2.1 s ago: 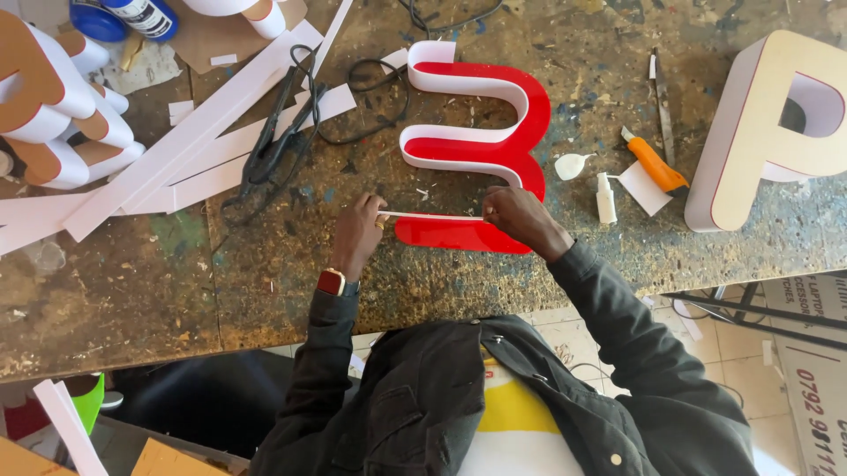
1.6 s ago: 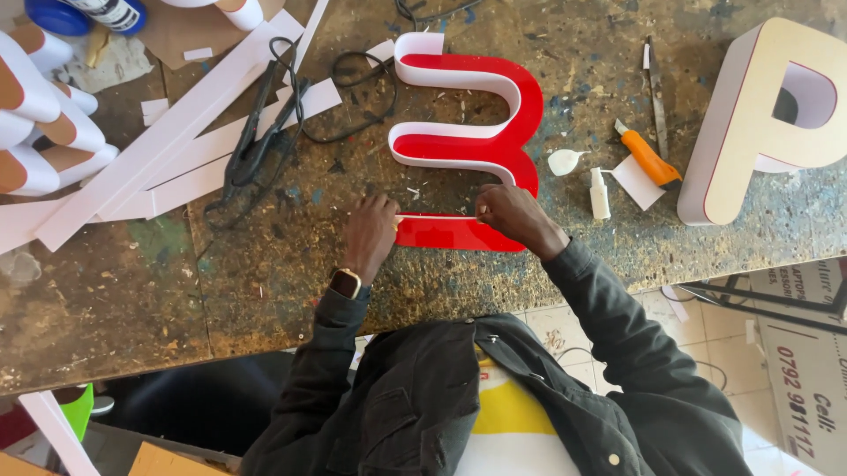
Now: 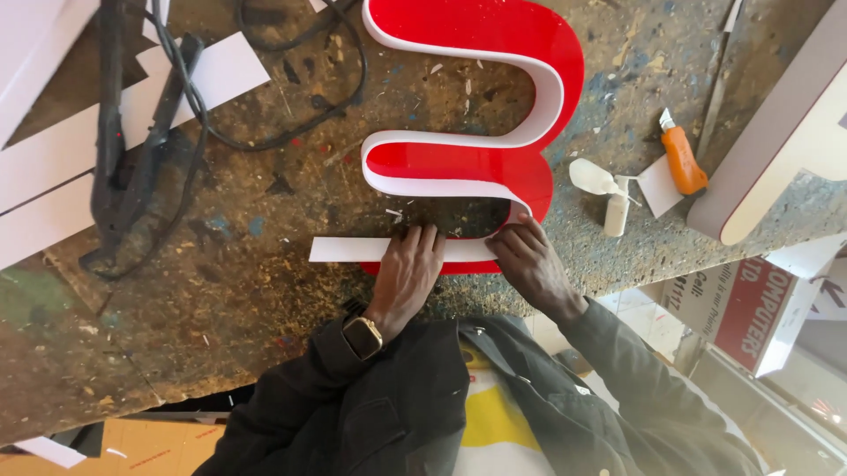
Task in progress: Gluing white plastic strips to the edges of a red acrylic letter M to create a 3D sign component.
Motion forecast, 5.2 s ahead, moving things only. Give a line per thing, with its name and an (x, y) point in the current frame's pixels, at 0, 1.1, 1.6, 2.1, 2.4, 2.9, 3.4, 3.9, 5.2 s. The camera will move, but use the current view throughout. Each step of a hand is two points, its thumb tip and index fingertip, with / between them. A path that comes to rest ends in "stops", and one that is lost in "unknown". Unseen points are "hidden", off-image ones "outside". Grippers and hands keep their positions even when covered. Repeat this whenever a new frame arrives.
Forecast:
curved white plastic strip: (459, 250) (460, 250) (461, 250) (449, 248) (450, 247) (447, 249) (447, 249) (445, 245) (447, 232)
white glue bottle with thin nozzle: (594, 177) (594, 177) (594, 177) (594, 177) (594, 177) (594, 177) (594, 177) (594, 177) (510, 306)
left hand: (428, 252)/(433, 246) (437, 253)/(437, 245) (438, 247)/(436, 245) (403, 247)/(408, 238) (405, 250)/(407, 238) (411, 247)/(408, 240) (411, 245)/(409, 237) (410, 240)/(410, 236) (407, 229)/(406, 229)
right hand: (492, 247)/(491, 245) (481, 245)/(477, 242) (483, 244)/(477, 245) (481, 244)/(475, 245) (482, 243)/(476, 243) (480, 248)/(472, 243) (482, 247)/(473, 243) (475, 241)/(473, 242) (484, 317)/(516, 304)

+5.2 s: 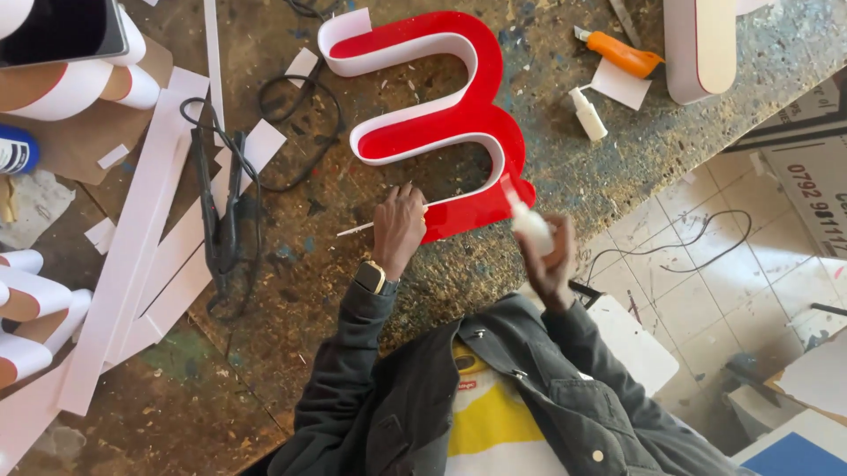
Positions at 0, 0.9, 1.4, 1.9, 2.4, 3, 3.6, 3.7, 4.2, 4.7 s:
white glue bottle with thin nozzle: (531, 227) (476, 227) (495, 222) (505, 223) (499, 223) (472, 228) (478, 224) (490, 228) (551, 120) (548, 107)
small white spray bottle: (589, 118) (589, 118) (589, 118) (589, 118) (589, 118) (589, 118) (589, 118) (589, 118) (589, 118) (609, 118)
left hand: (421, 210)/(419, 209) (415, 218)/(420, 207) (416, 218)/(420, 206) (417, 219)/(420, 207) (417, 219)/(421, 206) (413, 217)/(418, 207) (409, 221)/(416, 206) stops
right hand: (504, 237)/(529, 217) (459, 230)/(476, 227) (478, 221)/(493, 224) (486, 218)/(502, 223) (479, 220)/(494, 224) (454, 228)/(472, 229) (459, 225)/(474, 226) (467, 228)/(481, 226) (542, 123)/(556, 116) (598, 127)/(600, 135)

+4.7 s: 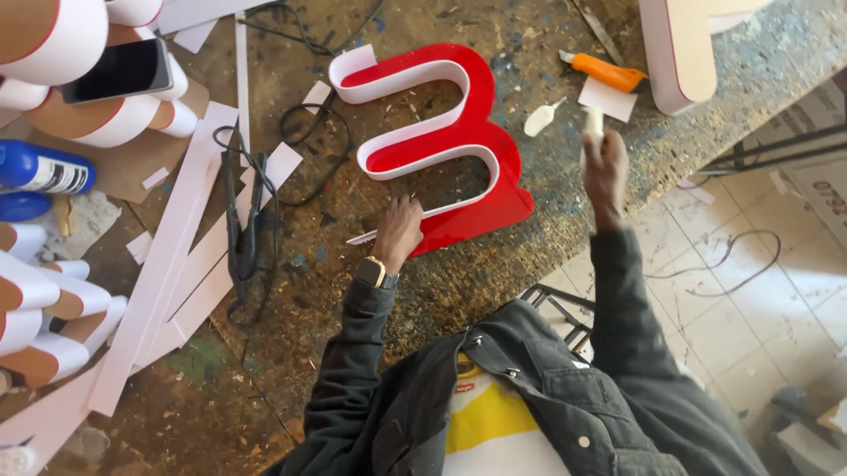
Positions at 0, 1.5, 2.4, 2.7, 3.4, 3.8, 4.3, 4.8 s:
curved white plastic strip: (453, 205) (453, 205) (439, 205) (439, 206) (427, 198) (425, 208) (411, 210) (400, 213)
small white spray bottle: (594, 124) (561, 147) stops
left hand: (408, 227)/(412, 215) (413, 227)/(414, 213) (412, 217)/(408, 213) (407, 219)/(407, 213) (398, 208)/(393, 213) (387, 236)/(384, 224) (353, 239)/(340, 218) (350, 233)/(336, 224)
right hand: (584, 133)/(588, 141) (518, 166)/(525, 161) (449, 209)/(460, 212) (449, 206)/(461, 212) (437, 199)/(436, 204) (422, 212)/(425, 213) (423, 213)/(426, 211) (412, 216)/(411, 212)

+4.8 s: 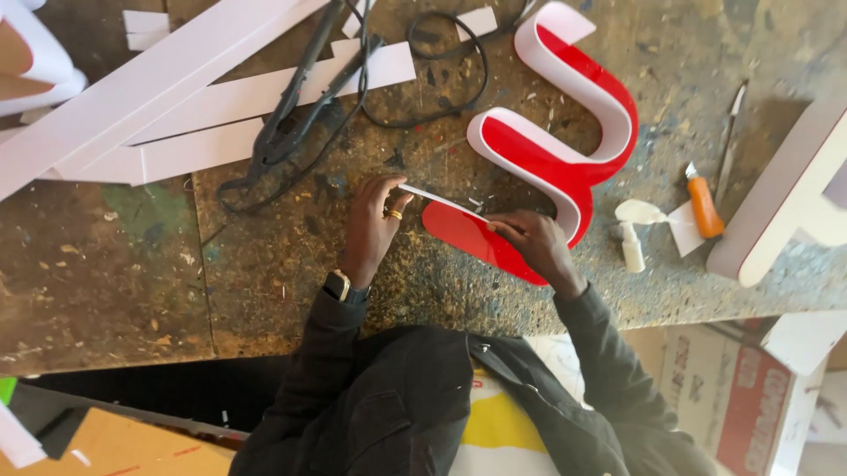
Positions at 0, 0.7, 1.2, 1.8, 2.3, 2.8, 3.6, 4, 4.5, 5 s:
red acrylic letter M: (556, 167) (557, 156) (551, 171) (551, 171) (551, 171) (551, 171) (551, 171) (551, 171) (537, 177) (543, 166)
curved white plastic strip: (476, 216) (478, 217) (471, 215) (459, 224) (457, 222) (455, 226) (472, 234) (545, 266) (504, 244) (521, 241)
left hand: (413, 199)/(405, 180) (416, 206)/(403, 208) (422, 204)/(424, 198) (413, 222)/(424, 204) (414, 230)/(426, 206) (412, 240)/(422, 216) (464, 199)/(450, 207) (523, 225)/(520, 222) (450, 252)/(446, 234) (460, 263)/(468, 247)
right hand: (485, 226)/(482, 218) (484, 223)/(483, 219) (476, 228)/(483, 222) (478, 233)/(478, 229) (477, 221)/(477, 225) (474, 222)/(475, 225) (481, 255)/(487, 235) (538, 278)/(554, 247) (550, 253)/(549, 249) (581, 257)/(596, 244)

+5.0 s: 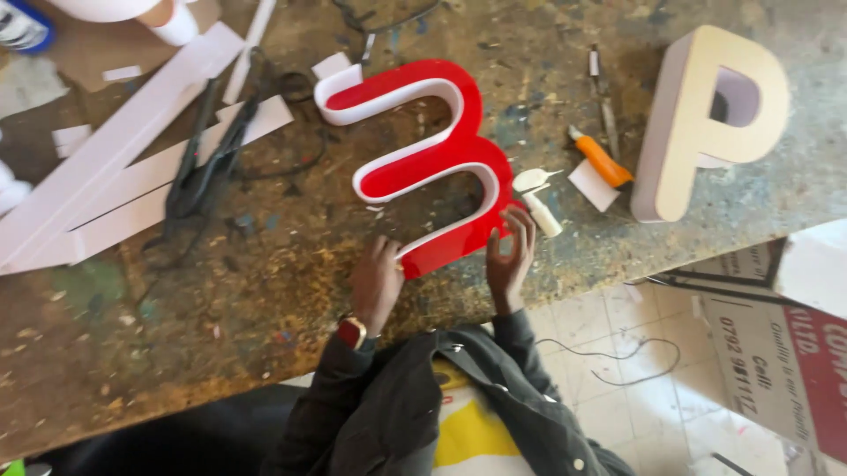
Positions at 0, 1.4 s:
white glue bottle with thin nozzle: (532, 180) (473, 265)
right hand: (497, 230)/(502, 212) (452, 261)/(467, 260)

